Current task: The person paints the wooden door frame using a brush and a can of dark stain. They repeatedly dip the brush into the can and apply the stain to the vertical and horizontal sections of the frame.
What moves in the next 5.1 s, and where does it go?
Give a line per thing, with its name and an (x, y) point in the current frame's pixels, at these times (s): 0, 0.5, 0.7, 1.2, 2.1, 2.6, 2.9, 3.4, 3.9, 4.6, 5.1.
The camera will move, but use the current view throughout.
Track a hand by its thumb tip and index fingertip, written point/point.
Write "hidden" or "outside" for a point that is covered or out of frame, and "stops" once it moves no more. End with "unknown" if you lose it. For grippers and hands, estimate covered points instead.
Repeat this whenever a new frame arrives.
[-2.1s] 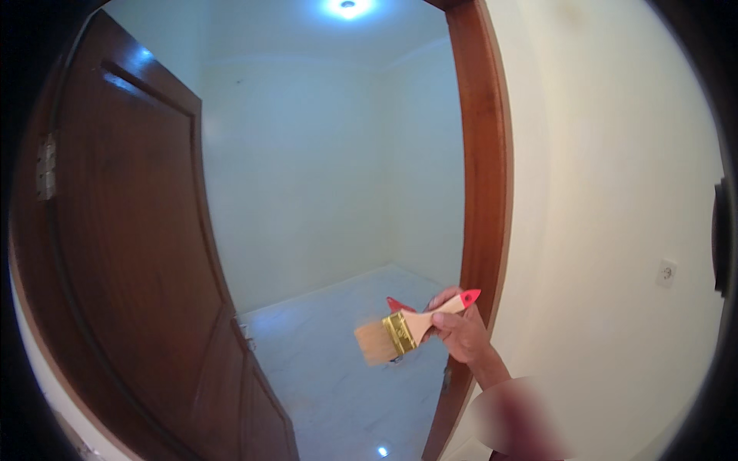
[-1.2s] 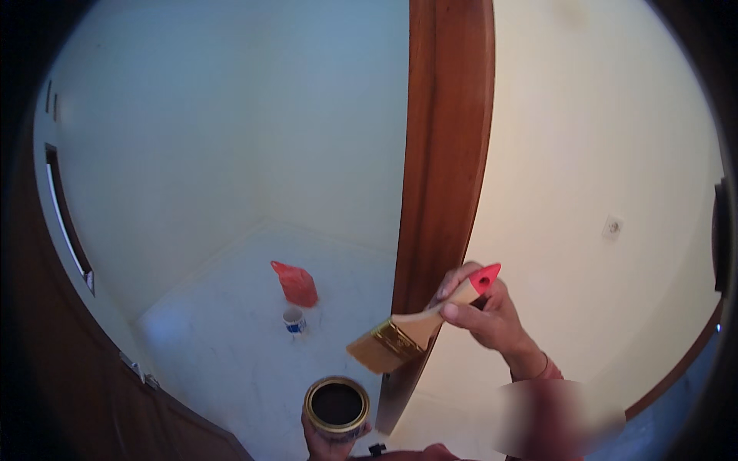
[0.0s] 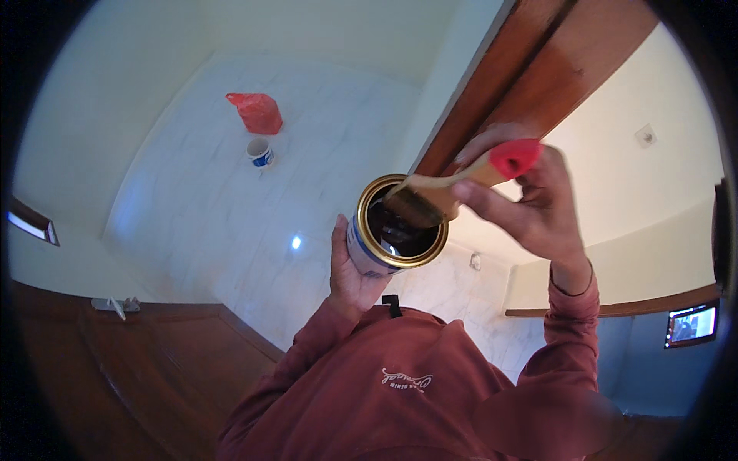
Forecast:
wooden paintbrush with red tip: (450, 188) (510, 172) (612, 124) hidden hidden hidden hidden hidden hidden hidden hidden
open can of dark stain: (398, 226) (418, 205) (420, 197) (363, 213) (326, 222) (313, 191) (328, 183) (335, 197) (325, 209) (310, 192) (301, 205)
left hand: (338, 216)/(384, 205) (352, 191)/(414, 180) (358, 181)/(418, 169) (319, 213)/(361, 199) (289, 228)/(325, 212) (275, 224)/(310, 204) (291, 209)/(329, 194) (292, 205)/(336, 194) (287, 221)/(317, 210) (269, 210)/(301, 197) (264, 208)/(295, 194)
right hand: (454, 198)/(464, 169) (557, 171)/(554, 159) (656, 157)/(655, 139) unknown

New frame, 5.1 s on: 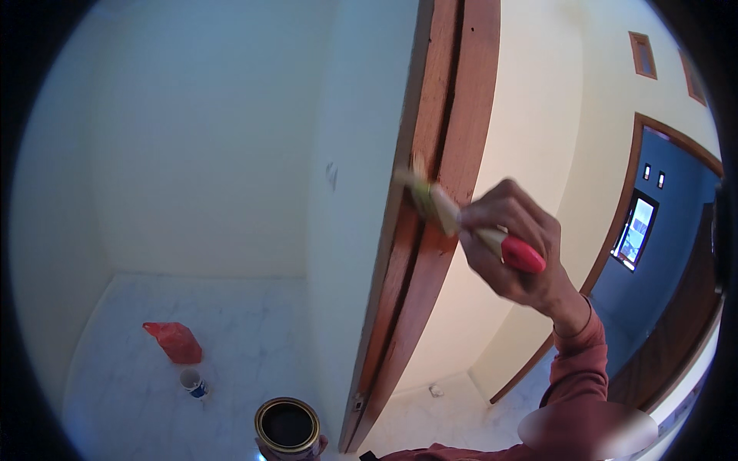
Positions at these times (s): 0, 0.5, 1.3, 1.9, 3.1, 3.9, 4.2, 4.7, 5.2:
wooden paintbrush with red tip: (459, 219) (458, 234) (456, 254) (367, 394) (382, 371) (405, 337) (416, 319) (471, 42) (455, 108)
open can of dark stain: (288, 430) (290, 444) (300, 457) outside outside outside outside outside (307, 454)
left hand: (259, 442)/(278, 423) (262, 456)/(278, 431) outside/(289, 444) outside/(292, 456) outside outside outside outside/(326, 460) outside/(306, 456)
right hand: (472, 235)/(470, 226) (472, 93)/(479, 83) (426, 264)/(429, 252) (378, 407)/(371, 403) (394, 393)/(386, 388) (496, 160)/(492, 146) (424, 335)/(419, 338) (499, 15)/(492, 9) (460, 139)/(460, 133)

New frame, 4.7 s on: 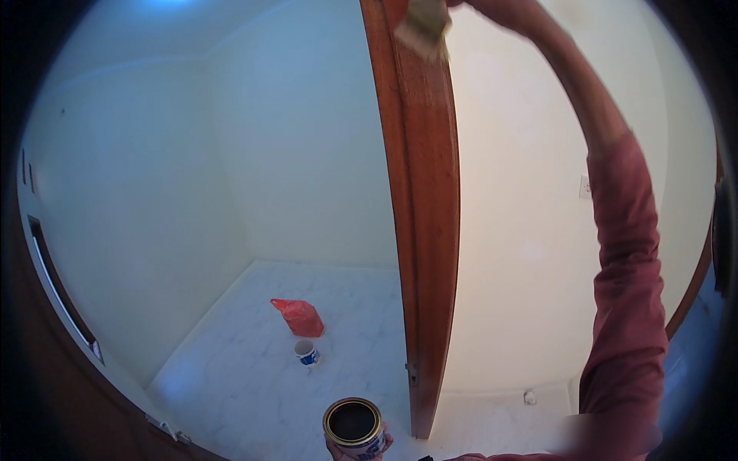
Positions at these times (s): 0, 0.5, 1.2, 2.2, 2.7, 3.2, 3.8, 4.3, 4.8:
wooden paintbrush with red tip: (429, 16) (439, 82) hidden (450, 352) (437, 434) (445, 416) (442, 274) outside hidden
open can of dark stain: (354, 429) (343, 414) (353, 409) outside (422, 456) (425, 456) outside outside outside
left hand: (335, 437)/(356, 424) (319, 435)/(342, 416) (349, 443)/(361, 417) outside/(405, 457) outside/(399, 456) outside/(406, 453) outside outside outside
right hand: outside (461, 109)/(449, 103) outside (456, 331)/(446, 325) (427, 435)/(425, 428) (438, 411)/(434, 406) (464, 271)/(455, 254) outside outside

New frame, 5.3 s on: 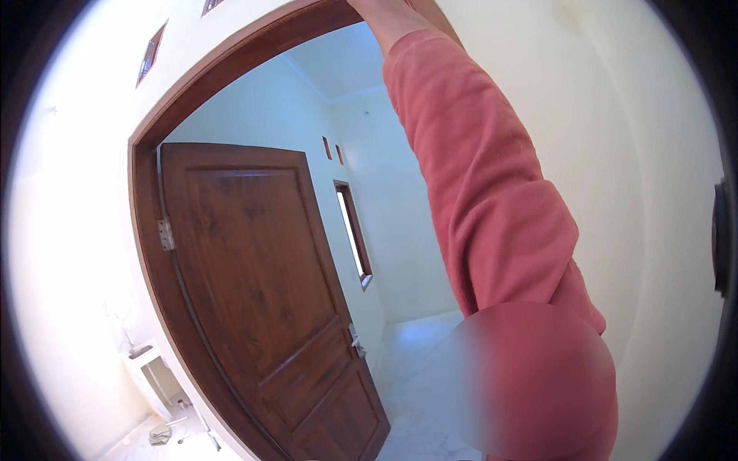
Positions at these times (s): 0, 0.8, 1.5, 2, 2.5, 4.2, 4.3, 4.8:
wooden paintbrush with red tip: hidden hidden (445, 38) (425, 49) (448, 141) hidden (538, 211) (547, 342)
right hand: outside outside outside/(411, 5) (418, 48)/(432, 52) (436, 152)/(454, 134) (537, 124)/(535, 119) (551, 220)/(553, 209) (545, 357)/(546, 344)

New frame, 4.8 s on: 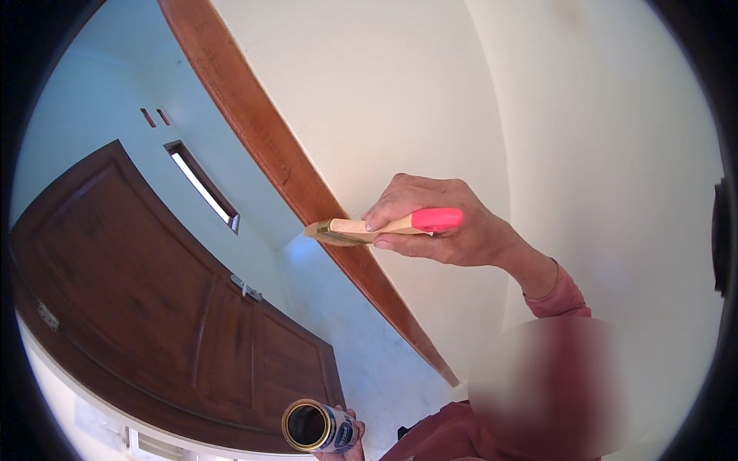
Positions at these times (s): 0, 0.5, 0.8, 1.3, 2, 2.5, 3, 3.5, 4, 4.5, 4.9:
wooden paintbrush with red tip: (375, 228) (382, 253) (404, 264) (428, 266) (449, 178) (441, 174) (366, 220) (215, 35) (252, 86) (292, 141) (322, 182)
open can of dark stain: (318, 426) (323, 426) (324, 417) (328, 408) (331, 405) (328, 403) (322, 407) (321, 415) (312, 397) (313, 411) (308, 422)
left hand: (300, 436)/(326, 413) (311, 428)/(329, 408) (315, 420)/(329, 401) (321, 411)/(337, 394) (314, 414)/(338, 392) (309, 410)/(335, 389) (302, 417)/(329, 393) (301, 426)/(330, 401) (303, 419)/(322, 401) (295, 417)/(319, 400) (296, 427)/(312, 406)
right hand: (382, 247)/(374, 231) (389, 274)/(383, 250) (412, 280)/(404, 260) (432, 266)/(408, 245) (438, 159)/(411, 101) (433, 163)/(404, 100) (377, 218)/(373, 184) outside unknown

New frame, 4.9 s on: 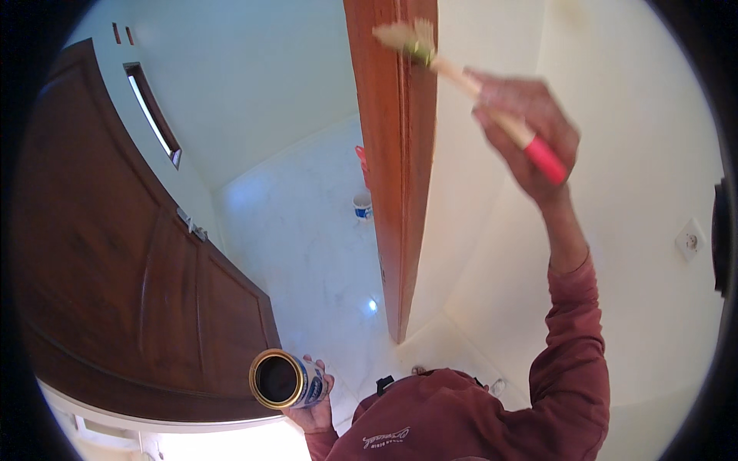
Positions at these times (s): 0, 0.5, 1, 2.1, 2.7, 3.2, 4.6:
wooden paintbrush with red tip: (459, 78) (448, 172) (333, 283) (355, 302) (437, 152) (417, 167) (409, 307)
open can of dark stain: (287, 380) (297, 374) (312, 356) (327, 335) (295, 377) (296, 414) (317, 409)
left hand: (275, 388)/(289, 360) (282, 378)/(304, 353) (289, 356)/(318, 333) (303, 334)/(338, 318) (281, 373)/(309, 354) (279, 419)/(298, 393) (310, 388)/(343, 378)
right hand: (474, 112)/(485, 90) (451, 190)/(454, 176) (324, 281)/(327, 269) (376, 290)/(372, 280) (446, 180)/(452, 159) (413, 167)/(416, 158) (413, 318)/(417, 310)

